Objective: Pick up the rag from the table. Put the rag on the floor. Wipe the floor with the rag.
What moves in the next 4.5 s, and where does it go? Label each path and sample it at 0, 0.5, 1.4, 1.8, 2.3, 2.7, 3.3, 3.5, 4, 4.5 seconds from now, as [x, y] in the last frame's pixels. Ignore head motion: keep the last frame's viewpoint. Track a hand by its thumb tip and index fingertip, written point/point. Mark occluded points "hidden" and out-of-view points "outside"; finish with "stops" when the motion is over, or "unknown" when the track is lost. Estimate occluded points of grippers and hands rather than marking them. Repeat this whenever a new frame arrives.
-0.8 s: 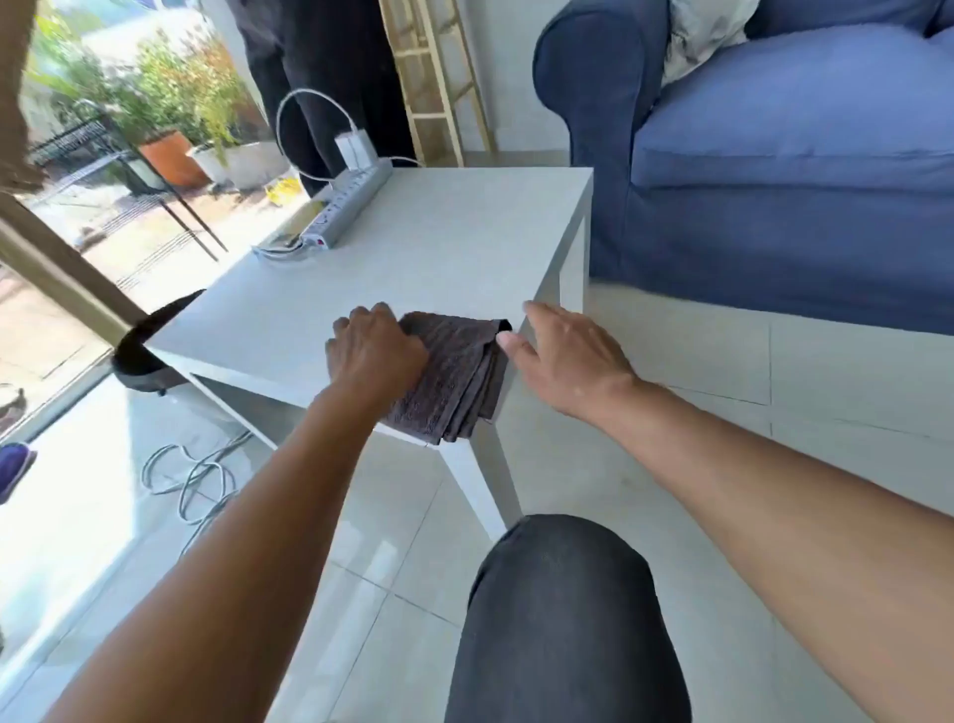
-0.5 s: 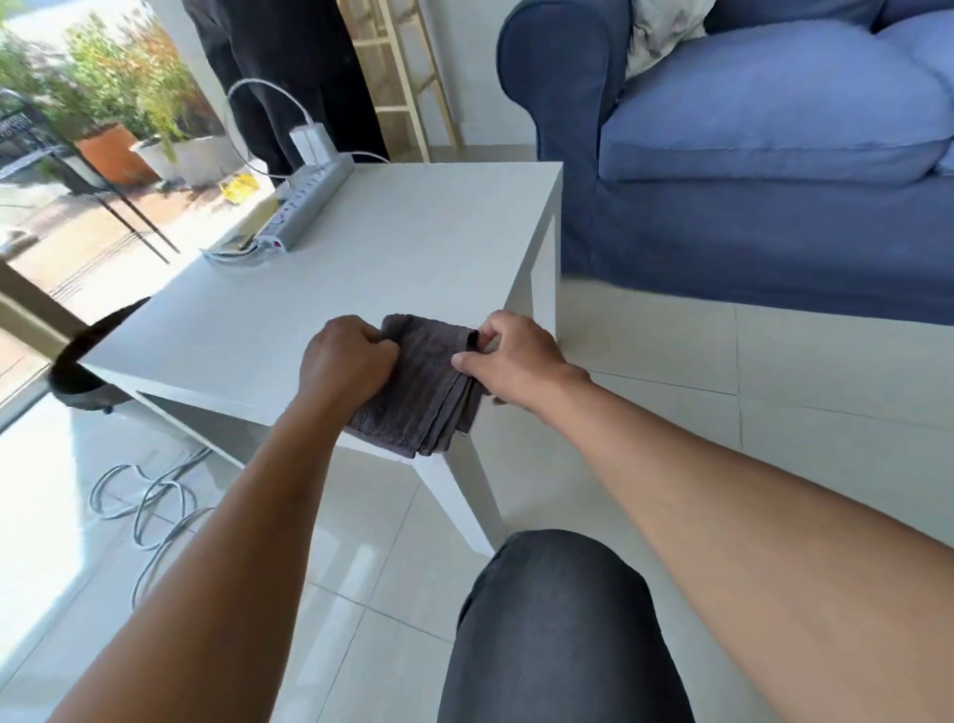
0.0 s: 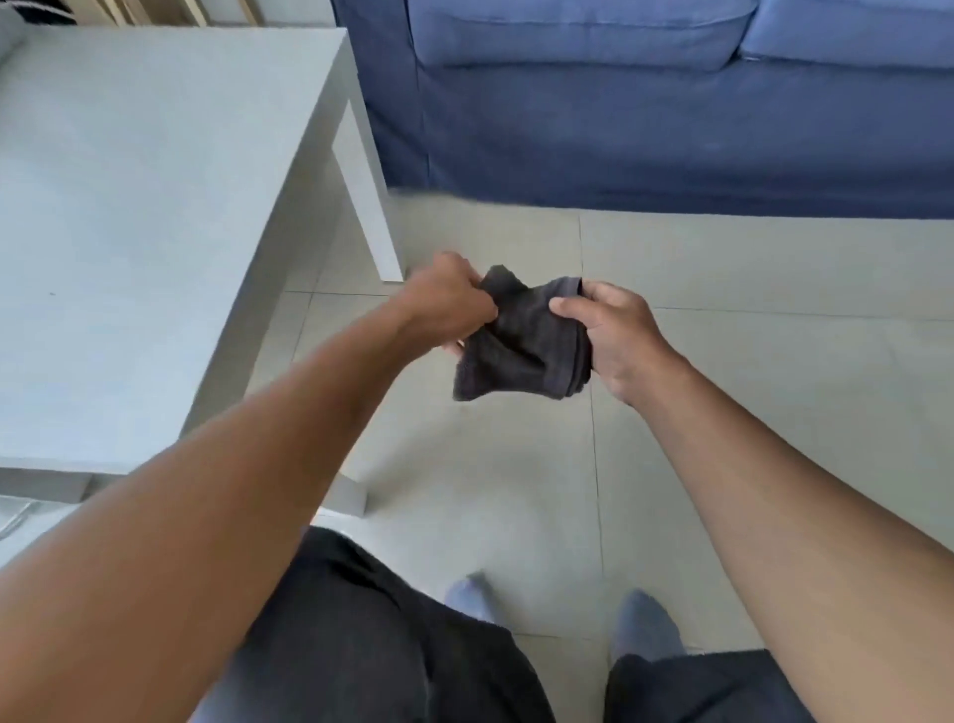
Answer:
dark gray folded rag: [525, 337] [504, 451] [551, 456] [555, 394] [677, 423] [613, 410] [594, 427] [662, 418] [637, 446] [538, 393]
left hand: [482, 313]/[488, 314] [432, 440]/[422, 415] [480, 431]/[473, 387] [488, 431]/[477, 389] [538, 390]/[517, 358] [538, 377]/[520, 346] [530, 380]/[515, 351] [526, 380]/[514, 351] [491, 388]/[469, 360] [469, 382]/[446, 360]
right hand: [547, 306]/[545, 302] [510, 446]/[511, 412] [526, 482]/[517, 448] [527, 416]/[522, 388] [646, 433]/[651, 403] [590, 442]/[588, 414] [581, 456]/[574, 428] [627, 425]/[625, 397] [613, 482]/[600, 448] [523, 423]/[519, 400]

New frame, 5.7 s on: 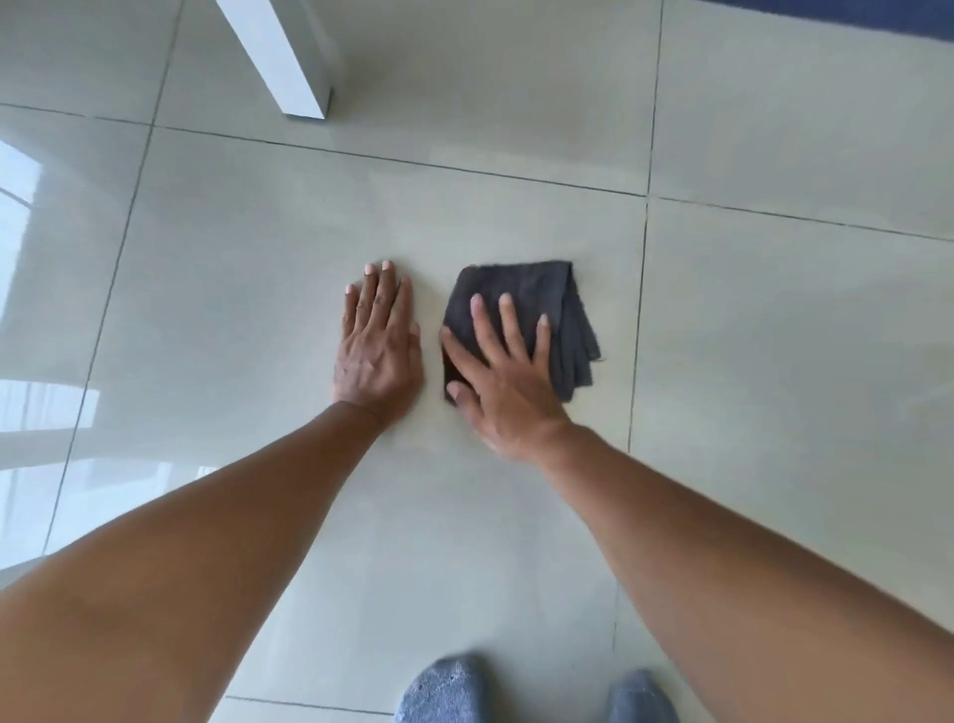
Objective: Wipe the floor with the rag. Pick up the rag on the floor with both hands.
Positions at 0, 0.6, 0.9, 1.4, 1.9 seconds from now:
dark gray folded rag: [517, 331] [518, 341] [659, 436] [640, 425] [383, 435]
left hand: [407, 325]/[397, 278] [405, 328]/[395, 280] [431, 363]/[416, 311] [601, 426]/[581, 411] [338, 462]/[316, 406]
right hand: [467, 400]/[461, 348] [463, 417]/[453, 364] [590, 487]/[587, 426] [644, 438]/[668, 426] [401, 453]/[419, 423]

